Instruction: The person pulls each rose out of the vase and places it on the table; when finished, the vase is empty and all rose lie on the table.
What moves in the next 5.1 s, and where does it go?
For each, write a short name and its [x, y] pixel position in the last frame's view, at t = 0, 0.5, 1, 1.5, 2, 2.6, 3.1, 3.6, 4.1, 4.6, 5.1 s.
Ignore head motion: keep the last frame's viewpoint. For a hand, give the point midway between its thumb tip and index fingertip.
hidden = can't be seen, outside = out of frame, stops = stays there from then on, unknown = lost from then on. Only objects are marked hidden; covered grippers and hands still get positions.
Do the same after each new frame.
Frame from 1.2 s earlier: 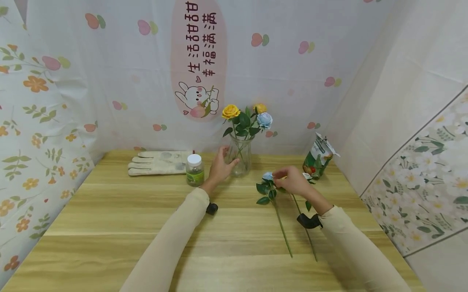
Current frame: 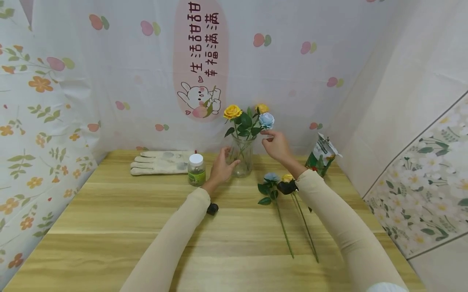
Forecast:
light blue rose: [257, 131] [257, 131] [256, 132] [258, 129] [264, 125] [269, 119] [275, 114] [286, 116] [280, 132] [275, 149] [269, 165]
right hand: [264, 137] [259, 134] [259, 134] [263, 128] [269, 120] [276, 112] [283, 106] [295, 110] [288, 124] [283, 143] [276, 158]

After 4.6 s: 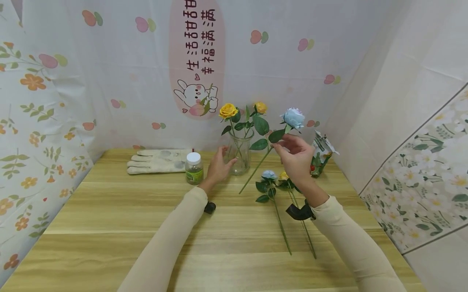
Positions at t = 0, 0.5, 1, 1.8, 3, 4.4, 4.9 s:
light blue rose: [272, 147] [267, 163] [262, 173] [257, 188] [249, 199] stops
right hand: [280, 141] [273, 156] [269, 165] [259, 179] [249, 191] [259, 178] [260, 155]

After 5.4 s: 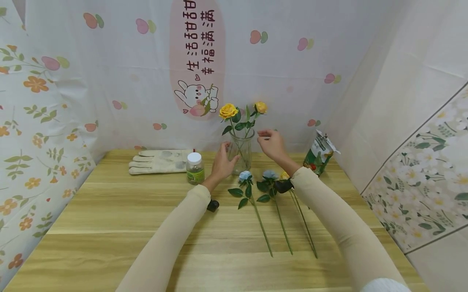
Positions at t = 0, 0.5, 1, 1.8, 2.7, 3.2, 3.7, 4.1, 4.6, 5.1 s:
small yellow rose: [251, 124] [251, 124] [251, 124] [250, 125] [261, 123] [264, 123] [270, 120] [277, 117] [284, 113] [287, 115]
right hand: [260, 135] [253, 128] [253, 128] [253, 127] [264, 121] [267, 120] [275, 117] [284, 113] [294, 106] [297, 107]

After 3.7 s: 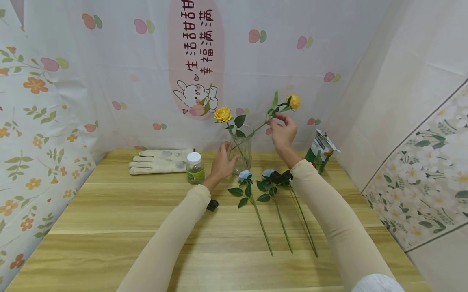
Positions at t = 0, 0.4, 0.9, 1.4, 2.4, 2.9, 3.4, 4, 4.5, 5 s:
small yellow rose: [269, 119] [276, 117] [283, 112] [286, 114] [257, 162] [249, 192] [238, 202] [229, 201] stops
right hand: [274, 116] [283, 112] [293, 105] [296, 106] [263, 152] [250, 187] [238, 197] [228, 196] stops

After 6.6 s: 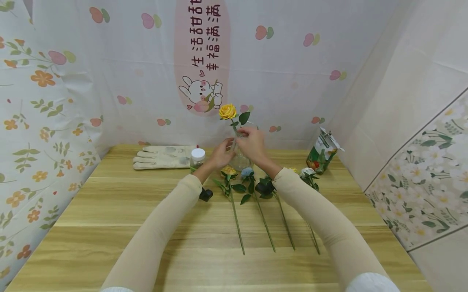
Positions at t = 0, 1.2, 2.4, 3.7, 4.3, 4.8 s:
large yellow rose: [236, 132] [238, 131] [247, 130] [278, 115] [306, 109] [315, 118]
right hand: [239, 133] [238, 131] [248, 126] [283, 111] [315, 103] [324, 111]

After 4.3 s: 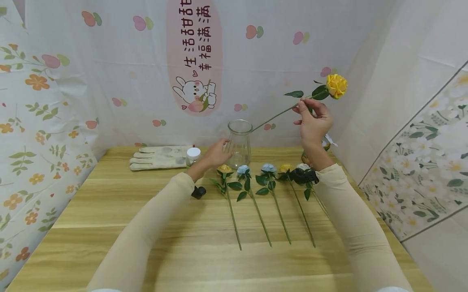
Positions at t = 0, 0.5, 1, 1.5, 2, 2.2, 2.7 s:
large yellow rose: [297, 105] [305, 115] [271, 133] [232, 159] [215, 174] [208, 183] [198, 201]
left hand: [235, 146] [232, 142] [212, 152] [196, 162] [191, 160] stops
right hand: [304, 99] [313, 106] [275, 126] [236, 152] [216, 168] [208, 177] [197, 194]

